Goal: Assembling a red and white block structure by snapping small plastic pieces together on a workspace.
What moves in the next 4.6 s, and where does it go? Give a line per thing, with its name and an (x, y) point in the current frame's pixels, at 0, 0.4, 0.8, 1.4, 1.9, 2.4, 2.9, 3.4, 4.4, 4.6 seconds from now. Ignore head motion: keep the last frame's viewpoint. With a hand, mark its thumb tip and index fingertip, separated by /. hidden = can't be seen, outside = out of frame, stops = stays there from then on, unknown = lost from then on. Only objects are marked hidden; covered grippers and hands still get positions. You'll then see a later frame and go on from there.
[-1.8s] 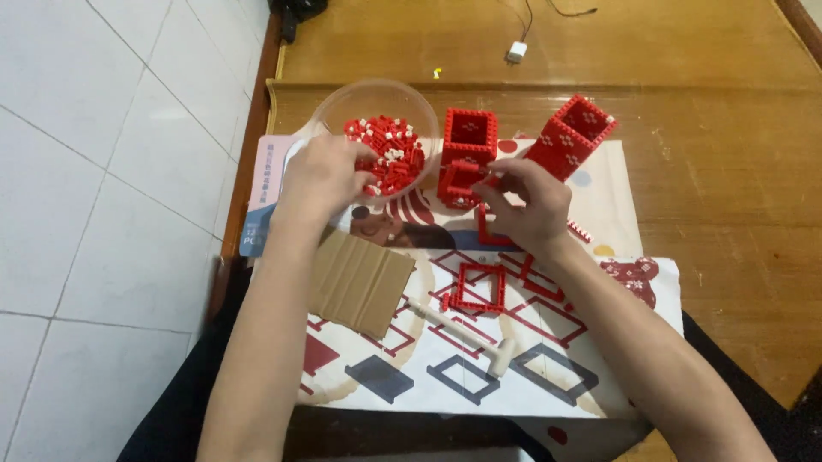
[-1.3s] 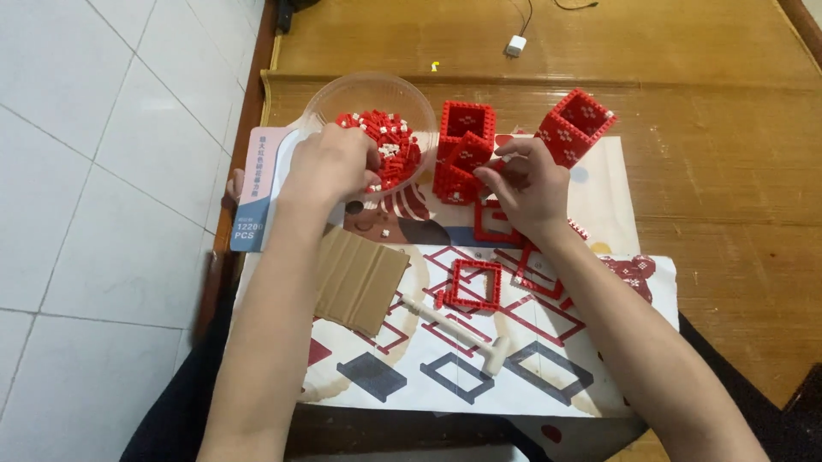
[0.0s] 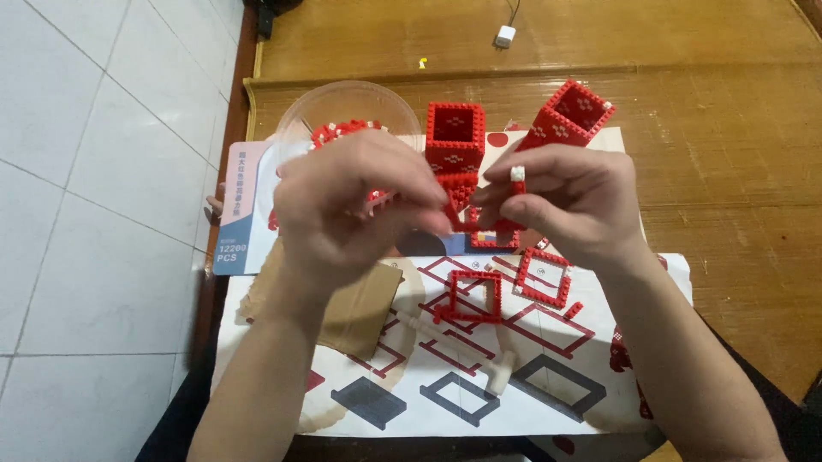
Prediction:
open red brick frame with white tip: (501, 203) (539, 191) (547, 160) (533, 147) (527, 131) (520, 134) (520, 137) (534, 163) (540, 118) (545, 115)
left hand: (446, 205)/(433, 187) (479, 205)/(473, 195) (379, 114)/(366, 106) (351, 167)/(357, 159) (341, 164)/(359, 154) (338, 152)/(341, 157) (347, 159)/(356, 158) (440, 211)/(434, 199) (345, 164)/(357, 162) (374, 154)/(388, 142)
right hand: (506, 204)/(500, 171) (521, 202)/(528, 159) (502, 201)/(500, 168) (497, 167)/(495, 147) (489, 178)/(495, 139) (487, 180)/(491, 143) (488, 183)/(496, 148) (498, 205)/(535, 153) (507, 170)/(543, 124) (511, 167)/(547, 121)

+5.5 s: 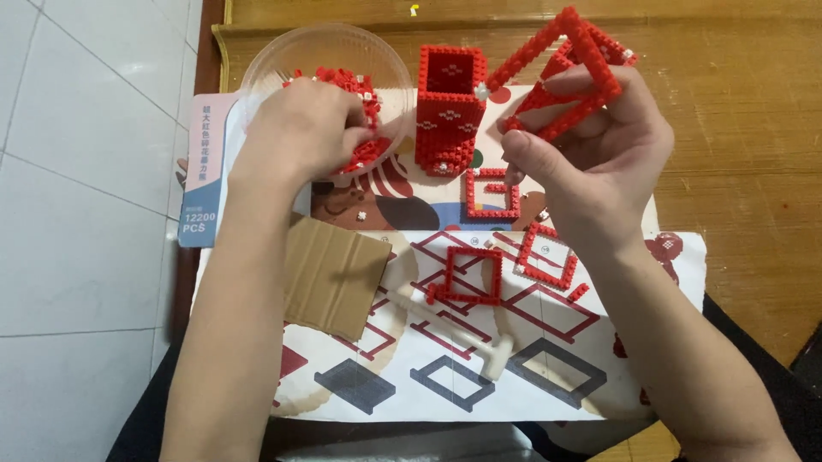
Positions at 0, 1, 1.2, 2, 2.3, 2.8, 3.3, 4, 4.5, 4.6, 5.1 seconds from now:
open red brick frame with white tip: (550, 77) (548, 81) (548, 80) (547, 81) (546, 83) (542, 84) (535, 90) (591, 128) (584, 158) (581, 154) (561, 152)
left hand: (356, 134)/(360, 135) (350, 133)/(371, 115) (358, 125)/(379, 116) (380, 131)/(392, 105) (393, 165)/(411, 140) (357, 144)/(372, 138) (378, 137)/(386, 122) (482, 180)/(478, 161) (494, 189)/(459, 108) (500, 195)/(467, 96) (497, 181)/(494, 128)
right hand: (511, 144)/(558, 83) (507, 146)/(555, 88) (507, 146)/(553, 87) (505, 147)/(557, 85) (502, 151)/(554, 87) (502, 150)/(548, 89) (498, 154)/(541, 96) (529, 182)/(606, 110) (523, 192)/(570, 141) (527, 191)/(585, 139) (521, 185)/(559, 150)

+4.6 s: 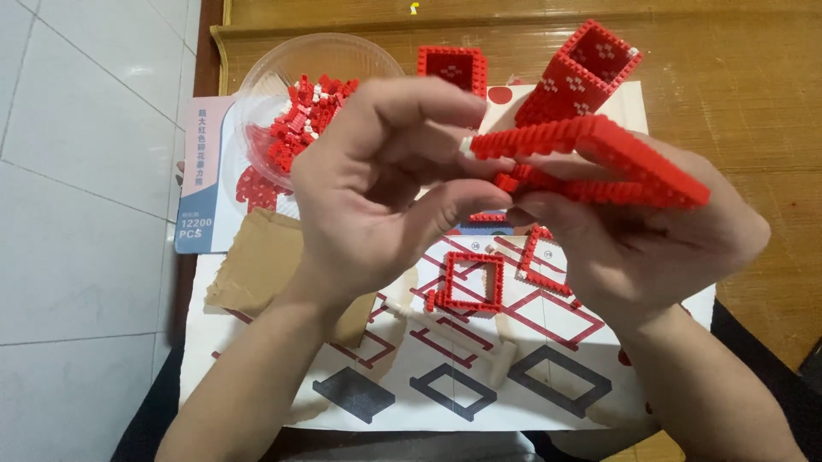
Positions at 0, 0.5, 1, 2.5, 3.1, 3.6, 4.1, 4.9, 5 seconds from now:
open red brick frame with white tip: (588, 163) (567, 160) (548, 132) (539, 121) (519, 109) (451, 54) (430, 107) (424, 140) (426, 140)
left hand: (500, 208)/(463, 103) (497, 193)/(493, 137) (482, 187)/(459, 69) (487, 177)/(492, 147) (470, 163)/(471, 130) (420, 118)/(432, 83) (414, 151)/(416, 140) (418, 180)/(421, 172) (418, 177)/(421, 167)
right hand: (530, 199)/(592, 146) (524, 192)/(564, 156) (507, 192)/(549, 142) (505, 181)/(545, 133) (495, 169)/(530, 117) (455, 125)/(456, 59) (433, 155)/(437, 101) (429, 188)/(431, 133) (431, 183)/(430, 133)

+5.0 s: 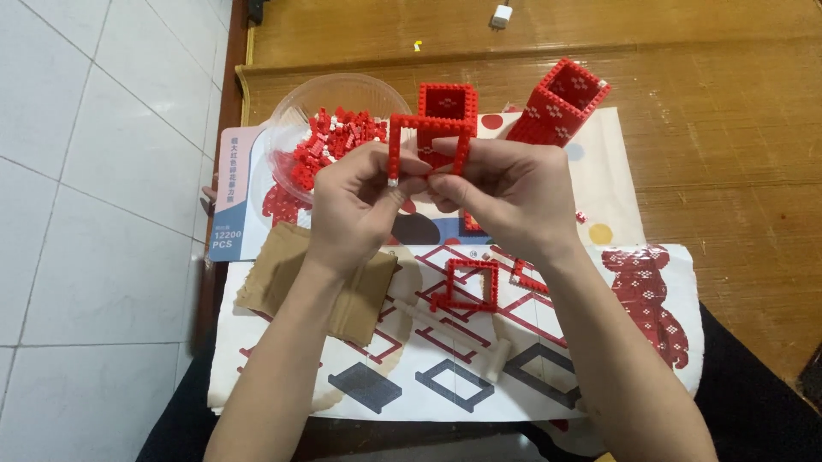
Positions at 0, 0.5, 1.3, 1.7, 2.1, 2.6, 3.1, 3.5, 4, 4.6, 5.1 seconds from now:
open red brick frame with white tip: (429, 149) (417, 159) (451, 178) (451, 188) (444, 174) (441, 156) (434, 146) (411, 176) (407, 199) (416, 204) (418, 214)
left hand: (424, 179)/(426, 171) (422, 187)/(413, 161) (428, 212)/(417, 182) (431, 210)/(420, 196) (429, 202)/(418, 178) (432, 186)/(431, 169) (432, 178)/(425, 159) (410, 213)/(402, 169) (412, 226)/(394, 196) (411, 245)/(390, 189) (432, 323)/(431, 314)
right hand: (433, 182)/(433, 144) (437, 192)/(432, 155) (470, 221)/(484, 175) (458, 218)/(480, 179) (459, 206)/(479, 174) (452, 187)/(464, 156) (449, 185)/(457, 151) (441, 219)/(447, 118) (434, 200)/(420, 167) (440, 204)/(420, 177) (434, 235)/(430, 206)

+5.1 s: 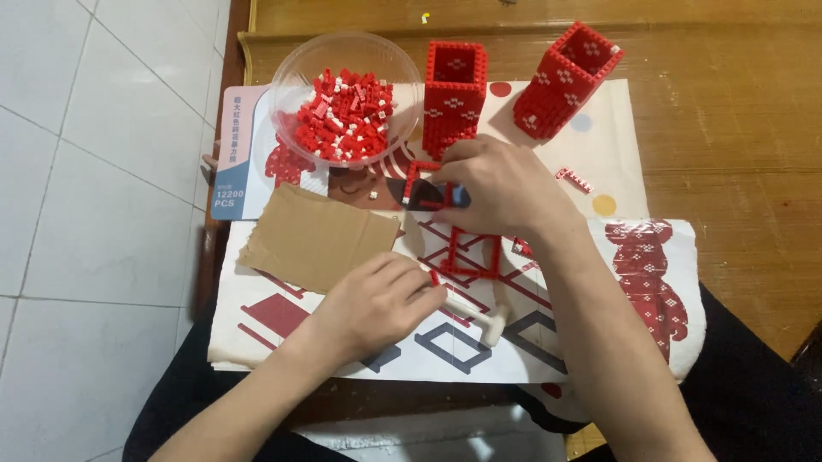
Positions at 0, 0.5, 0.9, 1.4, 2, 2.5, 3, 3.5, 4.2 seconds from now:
small white mallet: (462, 308) (401, 206) (390, 196) (387, 200) stops
red flower-patterned brick tower: (453, 98) (453, 98) (453, 98) (453, 98) (453, 98) (448, 104) (477, 97) stops
red flower-patterned brick tower with white corner stud: (566, 81) (566, 81) (566, 81) (566, 81) (566, 81) (566, 81) (549, 86) (545, 100) (550, 104)
square red brick frame: (491, 177) (491, 177) (491, 177) (491, 177) (491, 177) (491, 177) (491, 177) (491, 177) (508, 186)
left hand: (440, 294)/(439, 285) (372, 213)/(400, 191) (365, 211)/(393, 195) (351, 212)/(380, 191) (340, 224)/(381, 195) (350, 221)/(372, 192) (345, 223)/(370, 189) (347, 222)/(372, 190) (344, 226)/(376, 198)
right hand: (444, 208)/(441, 180) (446, 211)/(450, 184) (444, 209)/(449, 185) (445, 206)/(449, 184) (467, 210)/(462, 192) (447, 111)/(454, 35) (522, 84)/outside (576, 120)/(570, 44) (518, 210)/(518, 191)

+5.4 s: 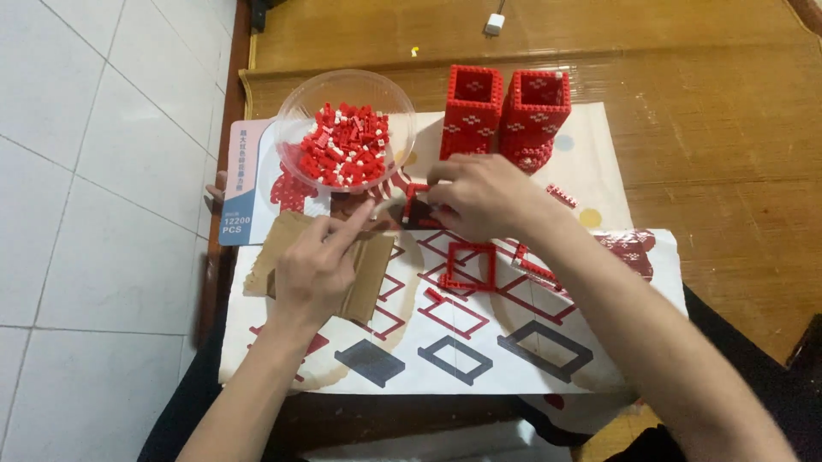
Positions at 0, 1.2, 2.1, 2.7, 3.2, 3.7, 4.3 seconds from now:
open red brick frame with white tip: (425, 205) (430, 204) (431, 203) (538, 90) (506, 123) (457, 97) (463, 105)
small white mallet: (376, 213) (397, 220) (394, 241) (399, 263) (420, 253) stops
red flower-patterned brick tower with white corner stud: (534, 119) (534, 119) (534, 119) (534, 119) (534, 119) (537, 118) (495, 115)
left hand: (349, 234)/(374, 207) (354, 240)/(397, 216) (351, 244)/(391, 227) (379, 247)/(390, 234) (494, 174)/(505, 102) (468, 154)/(443, 133) (476, 140)/(441, 103)
right hand: (437, 206)/(424, 187) (437, 224)/(439, 210) (439, 222)/(441, 208) (545, 130)/(552, 110) (531, 165)/(554, 60) (551, 142)/(557, 64) (493, 155)/(540, 63)

